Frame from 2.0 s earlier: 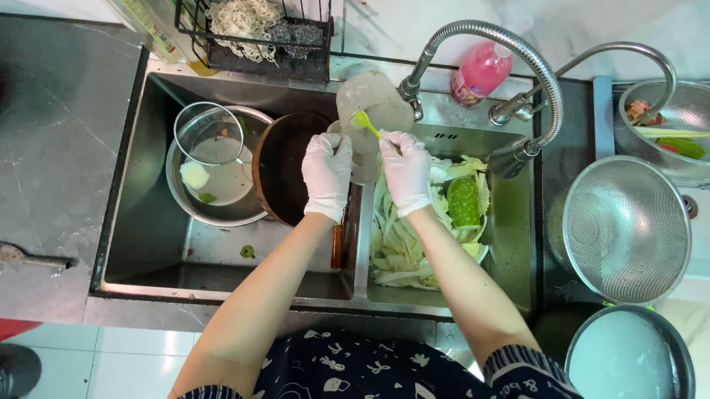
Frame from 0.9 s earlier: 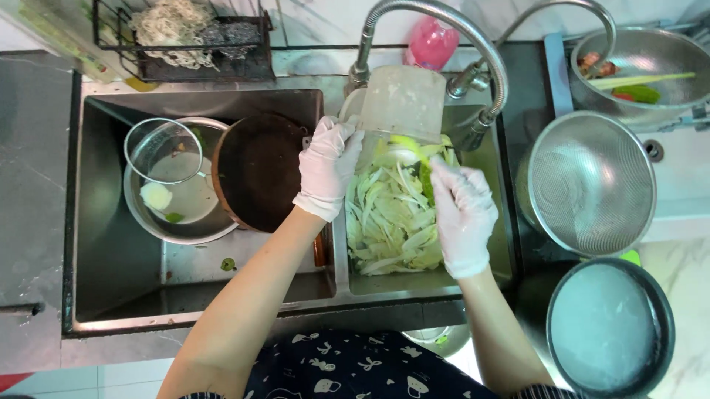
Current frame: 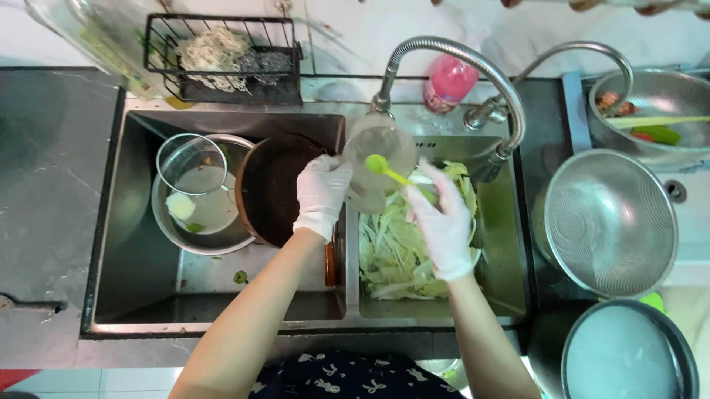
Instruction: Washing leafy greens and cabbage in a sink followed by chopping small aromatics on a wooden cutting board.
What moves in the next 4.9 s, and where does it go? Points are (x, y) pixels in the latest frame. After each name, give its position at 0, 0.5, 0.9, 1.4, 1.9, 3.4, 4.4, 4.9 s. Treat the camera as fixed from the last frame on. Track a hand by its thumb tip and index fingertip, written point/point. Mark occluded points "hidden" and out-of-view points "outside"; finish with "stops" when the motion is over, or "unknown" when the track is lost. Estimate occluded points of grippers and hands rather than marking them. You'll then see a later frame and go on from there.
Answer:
translucent plastic container: (379, 153) (329, 124) (311, 76) (312, 66) (313, 77) stops
small green plastic spoon: (387, 171) (315, 148) (303, 88) (317, 85) (331, 83) hidden hidden hidden
dark worn metal scraper: (22, 305) (22, 305) (22, 305) (22, 305) (22, 305) (22, 305) outside outside
left hand: (347, 163)/(341, 162) (284, 125)/(277, 116) (261, 83)/(258, 31) (276, 119)/(318, 64) (312, 173)/(311, 116) (116, 387)/(92, 364) outside outside
right hand: (415, 193)/(420, 175) (349, 130)/(354, 125) (329, 94)/(332, 94) (376, 173)/(376, 163) (386, 226)/(399, 196) (311, 181)/(332, 189) outside outside

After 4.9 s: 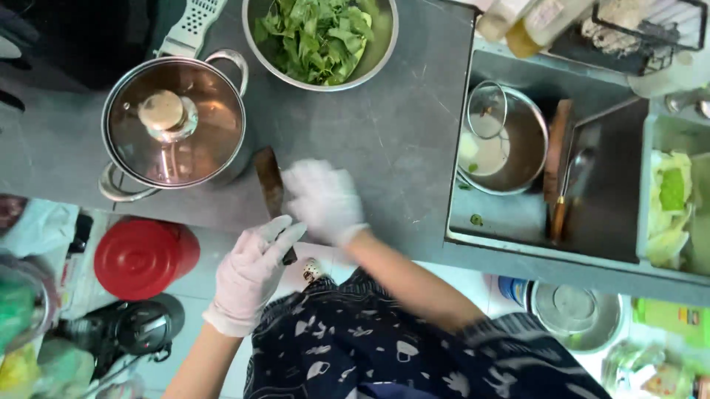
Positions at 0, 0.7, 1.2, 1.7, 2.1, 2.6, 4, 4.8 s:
dark worn metal scraper: (274, 202) (294, 206) (327, 190) (349, 181) (411, 105) (433, 55) (474, 99) (474, 99)
left hand: (279, 259)/(298, 230) (299, 265)/(318, 231) (323, 242)/(348, 211) (352, 233)/(372, 205) (396, 145)/(420, 126) (408, 121)/(435, 77) (570, 196)/(548, 188) (568, 196)/(557, 191)
right hand: (297, 198)/(289, 177) (309, 174)/(298, 146) (416, 128)/(435, 106) (439, 79)/(452, 59) (481, 203)/(478, 196) (510, 212)/(510, 211) outside (517, 187)/(515, 194)

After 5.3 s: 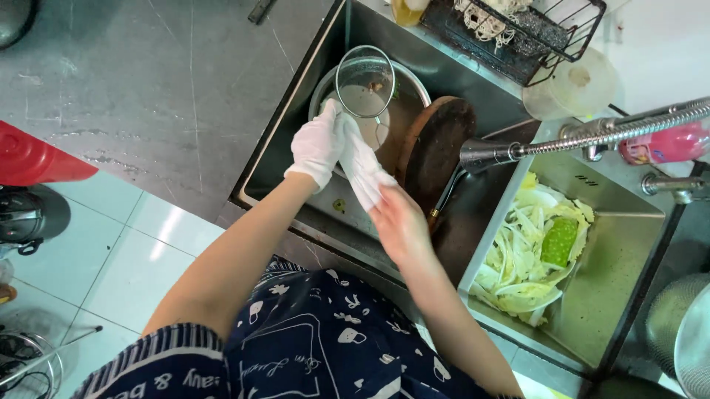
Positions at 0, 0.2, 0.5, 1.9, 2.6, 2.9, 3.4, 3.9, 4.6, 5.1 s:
round wooden cutting board: (437, 153) (437, 153) (437, 153) (437, 153) (437, 153) (437, 153) (437, 153) (437, 153) (415, 150) (404, 164)
crumpled white gloves: hidden hidden hidden outside outside outside (565, 3) outside (553, 3) (553, 3)
left hand: (340, 117)/(335, 109) (311, 112)/(308, 116) (329, 147)/(323, 147) (318, 154)/(335, 145) (335, 166)/(342, 159) (327, 165)/(334, 157) (323, 173)/(329, 165) (324, 181)/(330, 174) (401, 174)/(379, 142) (405, 171)/(390, 133)
right hand: (387, 187)/(377, 176) (426, 205)/(414, 193) (339, 192)/(350, 159) outside outside outside outside (555, 2)/outside (521, 165)/(516, 158) (489, 175)/(497, 173)

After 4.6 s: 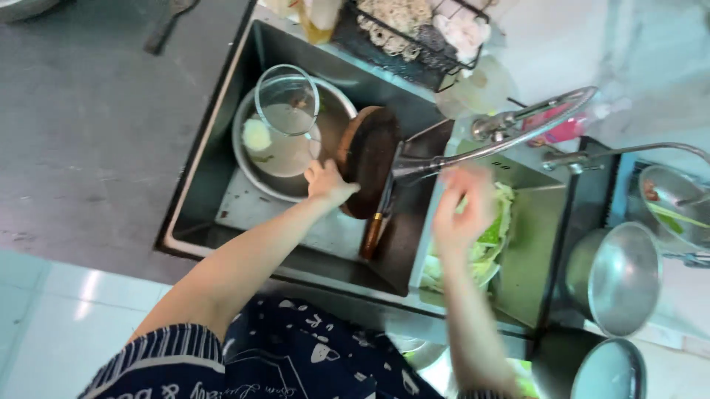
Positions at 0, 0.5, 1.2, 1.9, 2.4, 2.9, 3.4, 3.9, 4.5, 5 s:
round wooden cutting board: (367, 162) (365, 176) (369, 182) (324, 172) (326, 171) (333, 172) (330, 180) (329, 180) (333, 181) (324, 167)
white mesh dish scrubber: (394, 22) (394, 22) (394, 22) (382, 19) (368, 38) (311, 168) (307, 145) (375, 124) (353, 148) (363, 162)
left hand: (356, 187)/(331, 160) (358, 185)/(339, 151) (310, 169)/(310, 156) (259, 182)/(256, 162) (273, 175)/(271, 156) (280, 182)/(279, 162) (279, 179)/(276, 162) (285, 179)/(280, 158) (286, 175)/(282, 156) (276, 169)/(276, 154)
right hand: (455, 173)/(449, 167) (436, 179)/(443, 176) (430, 199)/(409, 190) (384, 20)/(403, 7) (367, 69)/(381, 49) (313, 196)/(316, 171) (335, 149)/(329, 152) (360, 128)/(361, 128) (349, 159)/(351, 127) (357, 173)/(356, 163)

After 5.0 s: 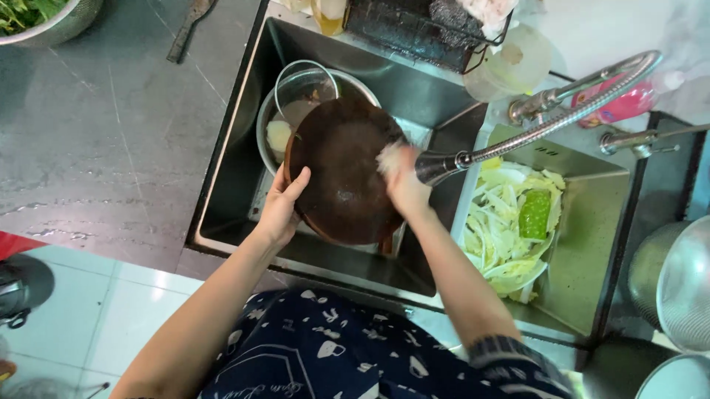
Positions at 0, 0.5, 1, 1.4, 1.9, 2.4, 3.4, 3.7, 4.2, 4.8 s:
round wooden cutting board: (347, 171) (345, 163) (361, 189) (366, 192) (349, 171) (350, 158) (400, 171) (391, 179) (247, 181) (99, 147)
white mesh dish scrubber: (395, 160) (395, 151) (411, 138) (342, 132) (327, 199) (329, 196) (444, 214) (435, 221) (411, 213) (379, 225)
left hand: (303, 171)/(304, 155) (304, 169)/(303, 152) (312, 180)/(312, 163) (330, 201)/(328, 173) (309, 173)/(306, 153) (310, 169)/(307, 152) (308, 168)/(342, 174) (322, 155)/(341, 152) (214, 193)/(193, 182) (37, 195)/(29, 196)
right hand: (389, 171)/(388, 161) (392, 164)/(395, 155) (399, 133)/(400, 129) (338, 139)/(338, 127) (339, 199)/(331, 181) (340, 205)/(334, 189) (443, 220)/(445, 209) (438, 223)/(432, 209) (399, 215)/(396, 214) (366, 230)/(380, 231)

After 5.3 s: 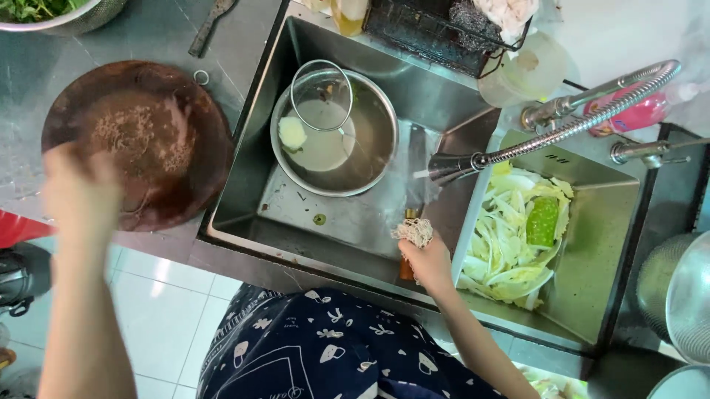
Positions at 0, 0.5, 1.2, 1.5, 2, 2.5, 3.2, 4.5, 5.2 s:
round wooden cutting board: (138, 145) (138, 145) (138, 145) (138, 145) (138, 145) (138, 145) (138, 145) (138, 145) (125, 190)
wooden-handled kitchen knife: (414, 202) (377, 182) (367, 202) (319, 194) (309, 183) (367, 199) (434, 189) outside (1, 189)
white mesh dish scrubber: (413, 232) (402, 237) (406, 152) (406, 151) (430, 3) outside stops
left hand: (108, 164)/(90, 157) (389, 204)/(386, 201) (352, 218)/(353, 204) (308, 228)/(301, 208) (300, 222)/(279, 209) (344, 198)/(349, 196) (407, 190)/(402, 178) (271, 284)/(280, 246) (150, 238)/(122, 198)
right hand: (402, 240)/(407, 233) (395, 231)/(394, 224) (411, 151)/(413, 138) (402, 160)/(402, 152) (421, 14)/outside (415, 176)/(409, 169) (446, 200)/(451, 179) (494, 165)/(490, 161) (244, 176)/(241, 146)

